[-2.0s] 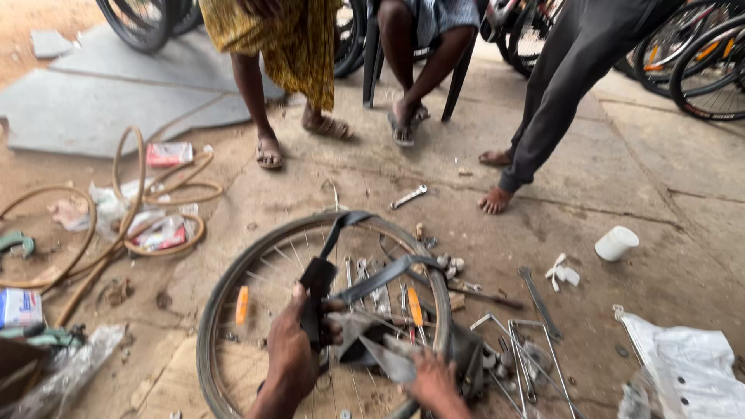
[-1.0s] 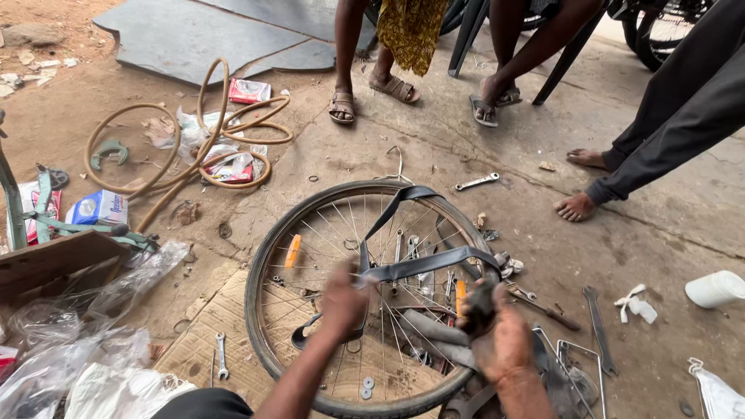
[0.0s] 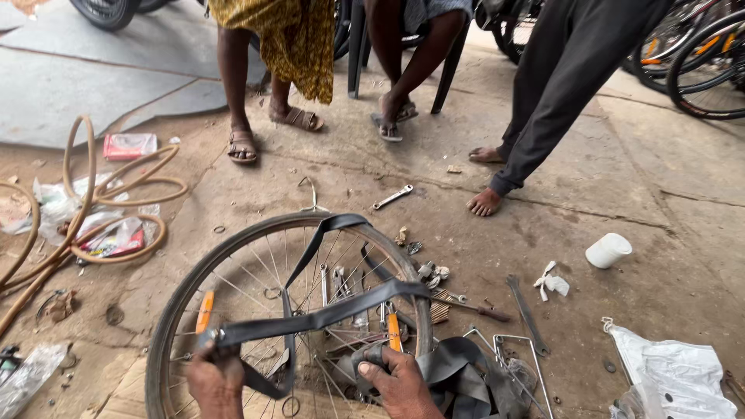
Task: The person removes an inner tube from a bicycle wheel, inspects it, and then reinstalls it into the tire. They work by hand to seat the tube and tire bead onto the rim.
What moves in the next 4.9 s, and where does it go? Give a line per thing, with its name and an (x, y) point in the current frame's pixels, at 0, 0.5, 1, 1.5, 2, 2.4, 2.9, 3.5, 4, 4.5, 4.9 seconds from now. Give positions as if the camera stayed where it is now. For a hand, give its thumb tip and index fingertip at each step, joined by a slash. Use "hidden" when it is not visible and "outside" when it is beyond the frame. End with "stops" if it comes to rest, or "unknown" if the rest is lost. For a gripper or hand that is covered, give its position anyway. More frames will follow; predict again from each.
black inner tube: (320, 317) (317, 232) (348, 319) (343, 326) (343, 328) (339, 330) (336, 330) (338, 323) (337, 317) (339, 320) (345, 325)
small dark rubber piece: (370, 363) (383, 316) (361, 358) (353, 375) (344, 370) (342, 374) (338, 374) (342, 367) (343, 364) (360, 373) (363, 378)
left hand: (204, 327)/(206, 316) (274, 302)/(285, 285) (319, 357)/(346, 357) (324, 364)/(346, 360) (356, 386)/(354, 371) (333, 373)/(342, 373) (334, 374)/(337, 375) (336, 368)/(338, 368) (336, 366)/(345, 366) (355, 376)/(362, 374) outside/(367, 372)
right hand: (364, 366)/(361, 364) (378, 329)/(371, 329) (371, 382)/(365, 371) (366, 396)/(362, 380) (360, 403)/(372, 376) (354, 407)/(362, 393) (358, 396)/(358, 400) (357, 397)/(361, 394) (361, 383)/(365, 386) (371, 381)/(376, 379) (378, 375)/(380, 376)

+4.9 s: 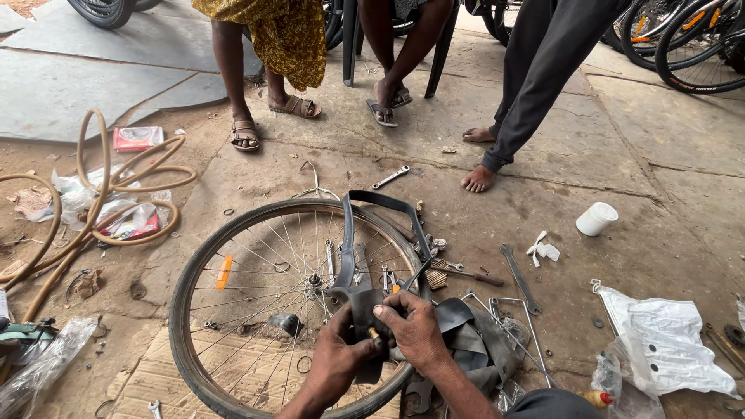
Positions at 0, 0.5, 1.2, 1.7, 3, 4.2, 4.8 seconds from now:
black inner tube: (346, 265) (348, 271) (348, 263) (345, 266) (329, 265) (332, 262) (333, 257)
small dark rubber piece: (365, 312) (368, 317) (354, 298) (351, 328) hidden hidden hidden
left hand: (380, 342)/(369, 308) (377, 341)/(374, 330) (348, 320)/(351, 302) (335, 302)/(345, 306) (349, 301)/(358, 325) (364, 299)/(363, 311) (372, 280)/(369, 297)
right hand: (378, 309)/(381, 311) (369, 323)/(376, 321) (367, 319)/(369, 324) (358, 334)/(363, 342) (363, 351)/(367, 346) (368, 339)/(371, 328) (361, 314)/(364, 309)

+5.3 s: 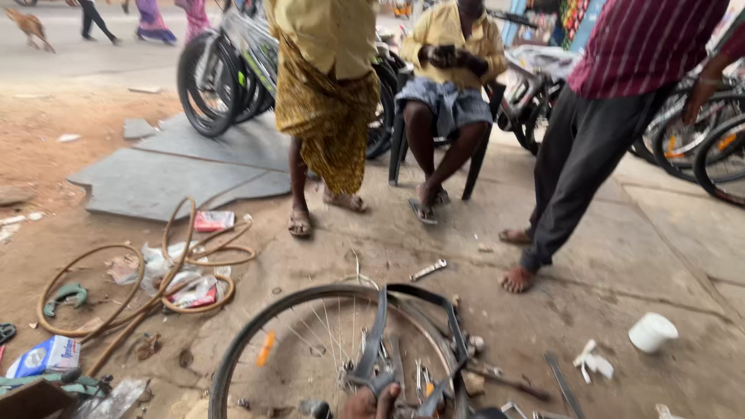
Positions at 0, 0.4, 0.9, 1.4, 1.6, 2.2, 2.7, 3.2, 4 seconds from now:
black inner tube: (372, 343) (377, 351) (376, 350) (376, 351) (376, 352) (382, 356) (374, 357) (381, 360) (378, 350)
left hand: (400, 369)/(398, 371) (392, 392)/(391, 407) (390, 394)/(389, 409) (391, 396)/(388, 415) (391, 395)/(386, 415) (402, 401)/outside (409, 408)/(406, 418) (406, 413)/outside (413, 415)/outside
right hand: (390, 388)/(388, 390) outside outside outside outside outside outside outside outside

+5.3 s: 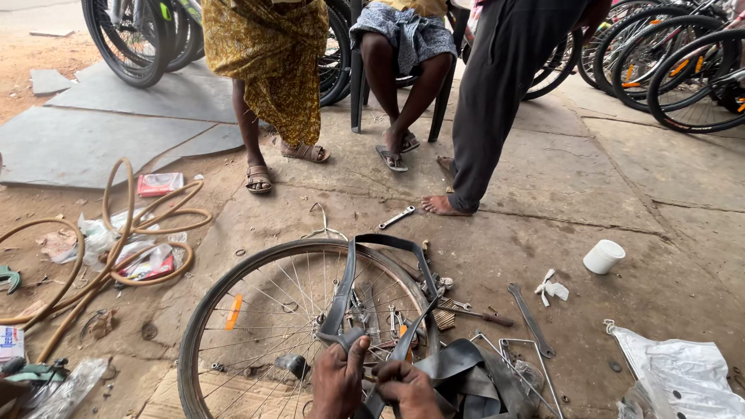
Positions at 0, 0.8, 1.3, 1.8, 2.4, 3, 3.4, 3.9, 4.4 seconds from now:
black inner tube: (342, 297) (345, 303) (344, 301) (345, 302) (347, 302) (349, 303) (345, 305) (289, 295) (267, 341)
bundle of old grey tube scraps: (477, 378) (477, 378) (477, 378) (477, 378) (477, 378) (477, 378) (472, 383) (458, 380) (514, 340)
left hand: (364, 337)/(362, 354) (360, 336)/(356, 361) (365, 335)/(359, 365) (365, 336)/(359, 364) (365, 337)/(364, 353) (361, 329)/(361, 348) (299, 206)/(304, 247) (292, 315)/(298, 335) (230, 409)/outside
right hand: (368, 376)/(367, 364) (380, 379)/(378, 366) (378, 373)/(373, 365) (377, 375)/(372, 366) (375, 363)/(359, 374) (384, 366)/(374, 369) (405, 380)/(427, 355) (410, 409)/(410, 393) (517, 328)/(528, 325)

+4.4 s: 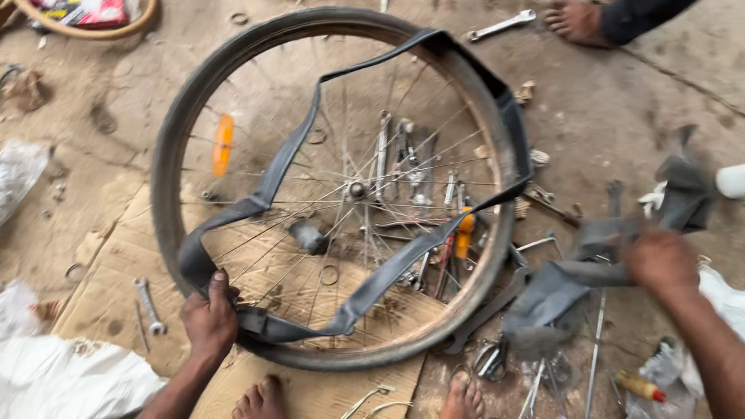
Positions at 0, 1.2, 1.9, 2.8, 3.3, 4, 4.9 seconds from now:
black inner tube: (277, 172) (288, 168) (292, 166) (285, 167) (283, 149) (301, 145) (314, 173)
bundle of old grey tube scraps: (605, 256) (585, 245) stops
left hand: (224, 256)/(238, 280) (248, 295)/(215, 263) (295, 339)/(290, 321) (325, 383)/(337, 358) (287, 374)/(298, 348) (278, 360)/(281, 340) (266, 364)/(277, 346)
right hand: (617, 243)/(632, 243) outside (348, 331)/(332, 332) (344, 340)/(334, 334) (339, 330)/(328, 310) (349, 364)/(331, 362) (335, 365)/(326, 359)

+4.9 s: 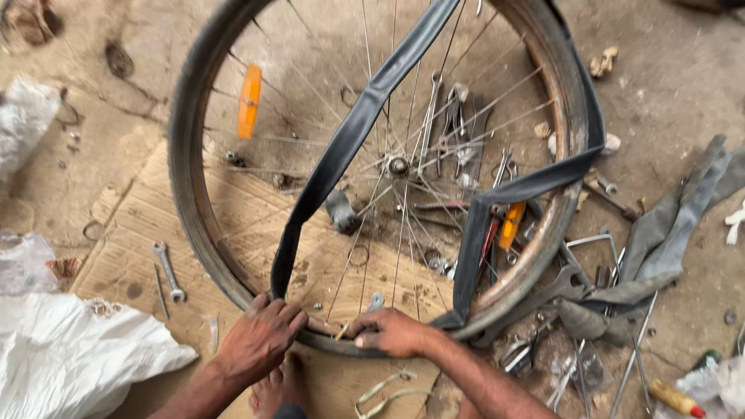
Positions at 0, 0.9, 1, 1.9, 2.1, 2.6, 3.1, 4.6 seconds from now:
black inner tube: (347, 137) (357, 136) (352, 140) (341, 139) (337, 138) (332, 123) (319, 65) (332, 65)
bicycle wheel with tire: (387, 165) (379, 165) (379, 166) (378, 169) (385, 167) (384, 158) (391, 84) (374, 101)
left hand: (285, 337)/(298, 319) (252, 309)/(273, 286) (255, 308)/(262, 292) (328, 358)/(334, 343) (330, 355)/(332, 346) (327, 346)/(327, 337) (335, 282)/(341, 271) (324, 290)/(333, 271)
right hand: (356, 344)/(347, 336) (360, 365)/(349, 341) (362, 365)/(350, 340) (376, 358)/(361, 354) (376, 364)/(371, 353) (394, 356)/(391, 349) (378, 276)/(373, 268) (338, 269)/(339, 265)

